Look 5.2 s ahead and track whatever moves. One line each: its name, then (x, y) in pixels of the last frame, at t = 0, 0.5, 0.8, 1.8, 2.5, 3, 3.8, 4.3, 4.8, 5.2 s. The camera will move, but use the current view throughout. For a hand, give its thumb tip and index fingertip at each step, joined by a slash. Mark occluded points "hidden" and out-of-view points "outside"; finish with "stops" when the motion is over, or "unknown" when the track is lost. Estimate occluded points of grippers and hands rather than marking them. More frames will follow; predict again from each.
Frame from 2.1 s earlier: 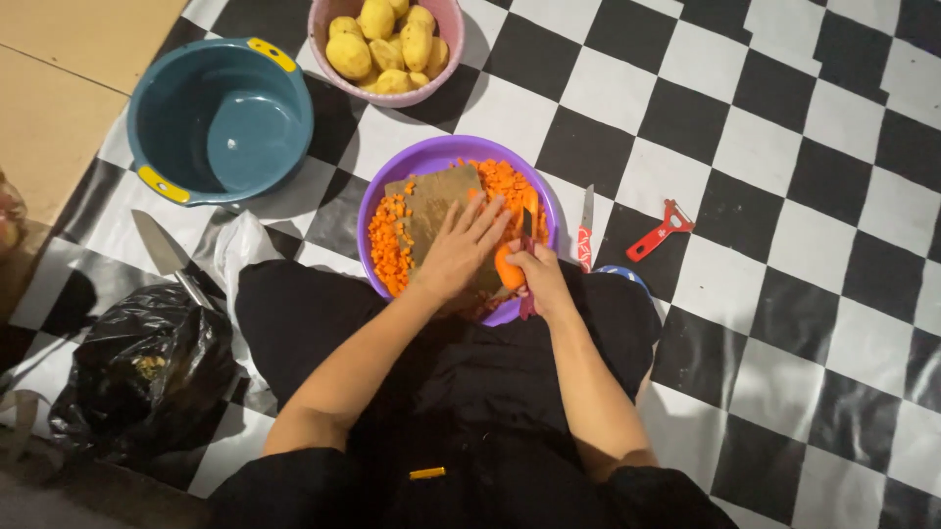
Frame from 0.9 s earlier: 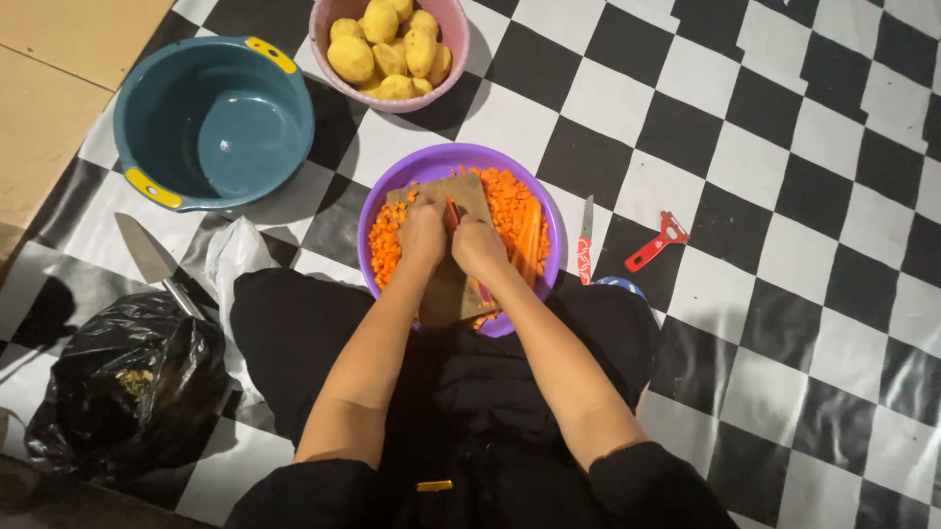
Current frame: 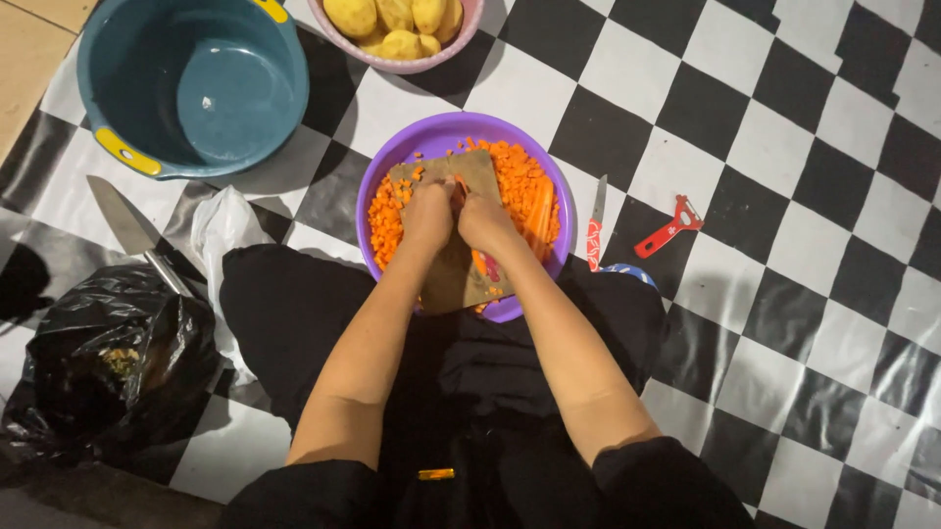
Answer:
small knife with a dark pink handle: (475, 232) (494, 286) (512, 320) (468, 210) (462, 204) (471, 228) (500, 313) (498, 264) (490, 235) (507, 245)
long peeled carrot piece: (469, 228) (470, 223) (472, 225) (468, 225) (453, 200) (464, 209) (472, 231) (472, 223) (472, 212) (471, 227)
left hand: (450, 196)/(456, 201) (455, 206)/(452, 181) (453, 196)/(450, 181) (448, 185)/(451, 202) (446, 187)/(450, 204) (448, 195)/(447, 199) (446, 200)/(445, 203) (458, 206)/(448, 187) (456, 185)/(443, 185) (483, 205)/(447, 193)
right hand: (467, 217)/(469, 215) (484, 277)/(487, 277) (502, 312)/(505, 313) (465, 203)/(468, 199) (461, 206)/(465, 205) (467, 232)/(471, 231) (498, 317)/(504, 316) (483, 270)/(500, 269) (480, 241)/(491, 242) (491, 230)/(501, 231)

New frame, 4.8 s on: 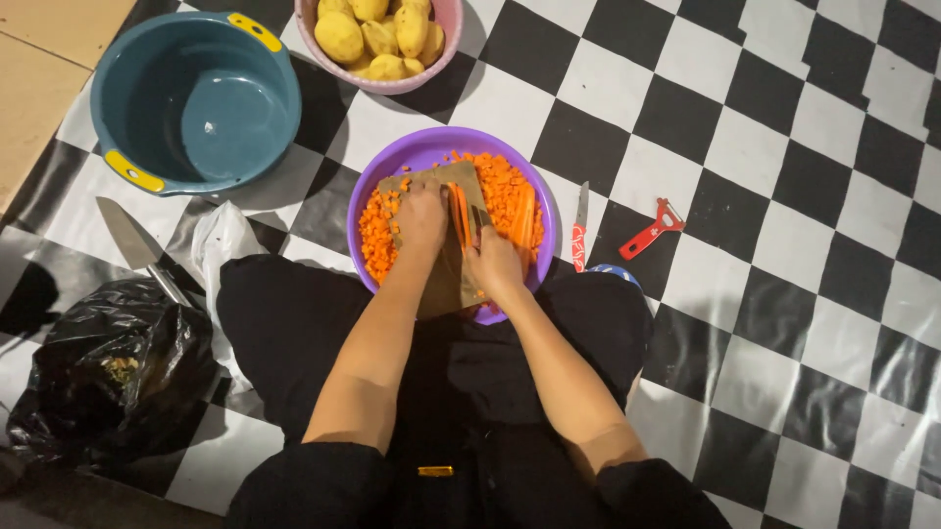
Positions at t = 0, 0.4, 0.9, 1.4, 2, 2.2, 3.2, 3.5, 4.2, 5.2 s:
small knife with a dark pink handle: (479, 242) (495, 251) (500, 239) (490, 238) (495, 241) (491, 241) (496, 257) (484, 238) (493, 247) (476, 240)
long peeled carrot piece: (462, 220) (460, 235) (454, 228) (456, 229) (453, 230) (446, 237) stops
left hand: (445, 195)/(434, 196) (472, 214)/(437, 203) (461, 240)/(461, 211) (464, 241)/(458, 214) (470, 233)/(466, 216) (470, 232)/(466, 220) (470, 235)/(463, 223) (468, 229)/(463, 229) (470, 239)/(458, 232) (463, 242)/(453, 236)
right hand: (469, 248)/(480, 249) (479, 237)/(489, 238) (490, 239)/(501, 246) (479, 240)/(490, 247) (492, 246)/(500, 252) (486, 242)/(496, 247) (493, 269)/(501, 273) (481, 243)/(489, 249) (490, 254)/(498, 263) (476, 249)/(483, 252)

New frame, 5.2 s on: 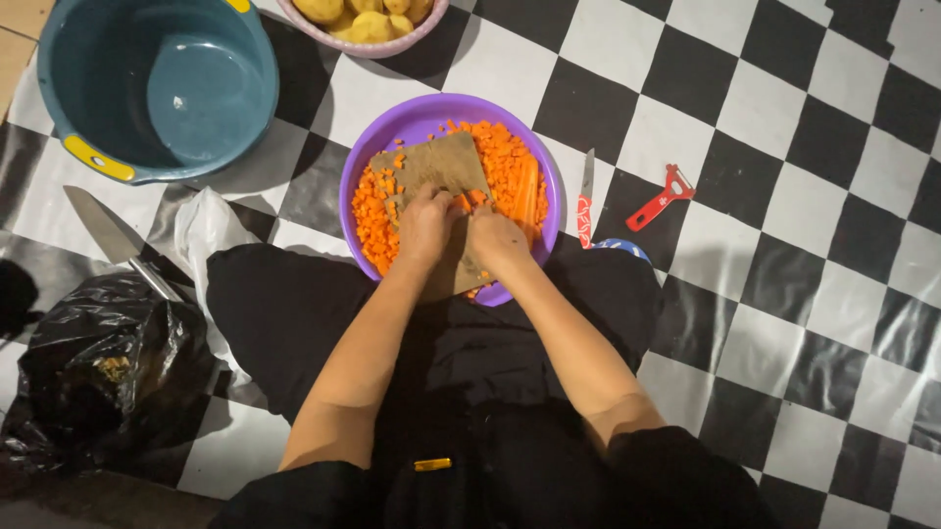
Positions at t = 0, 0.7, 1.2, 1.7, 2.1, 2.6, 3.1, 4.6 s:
small knife with a dark pink handle: (476, 212) (468, 213) (468, 215) (467, 215) (472, 218) (463, 218) (461, 218) (458, 233)
left hand: (463, 214)/(452, 209) (458, 213)/(454, 209) (455, 216)/(445, 212) (453, 222)/(448, 215) (452, 221)/(442, 216) (449, 220)/(434, 218) (453, 219)/(435, 220) (438, 225)/(426, 220)
right hand: (476, 222)/(484, 224) (472, 223)/(478, 229) (471, 228)/(476, 233) (471, 224)/(475, 233) (474, 231)/(480, 235) (465, 229)/(474, 238) (462, 226)/(470, 233) (456, 239)/(468, 250)

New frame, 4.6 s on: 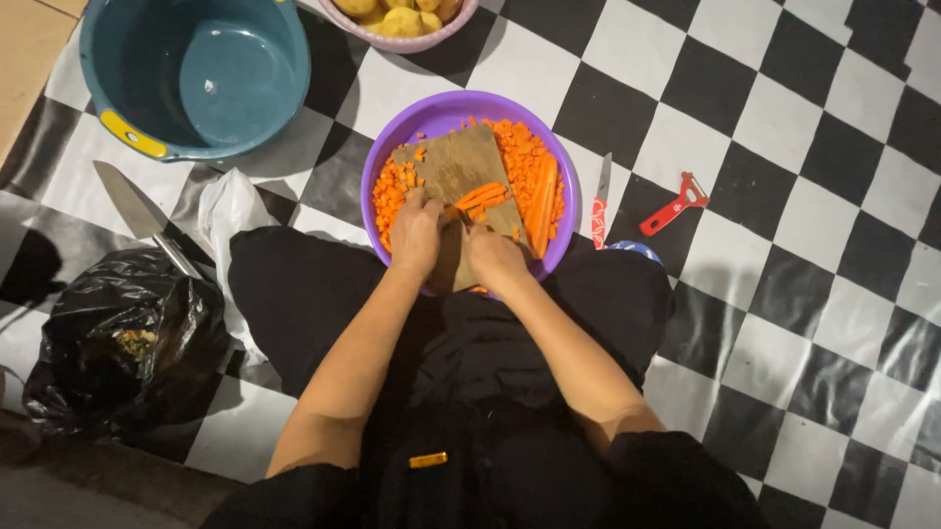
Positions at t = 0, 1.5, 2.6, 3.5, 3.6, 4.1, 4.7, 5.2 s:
left hand: (451, 220)/(439, 214) (457, 222)/(450, 224) (449, 225)/(443, 222) (442, 229)/(435, 229) (445, 227)/(436, 226) (441, 230)/(433, 230) (429, 227)/(433, 232) (431, 229)/(431, 233)
right hand: (468, 235)/(480, 247) (482, 236)/(485, 237) (488, 254)/(494, 254) (477, 247)/(484, 253) (477, 251)/(489, 256) (475, 253)/(481, 257) (462, 244)/(467, 239) (470, 259)/(478, 257)

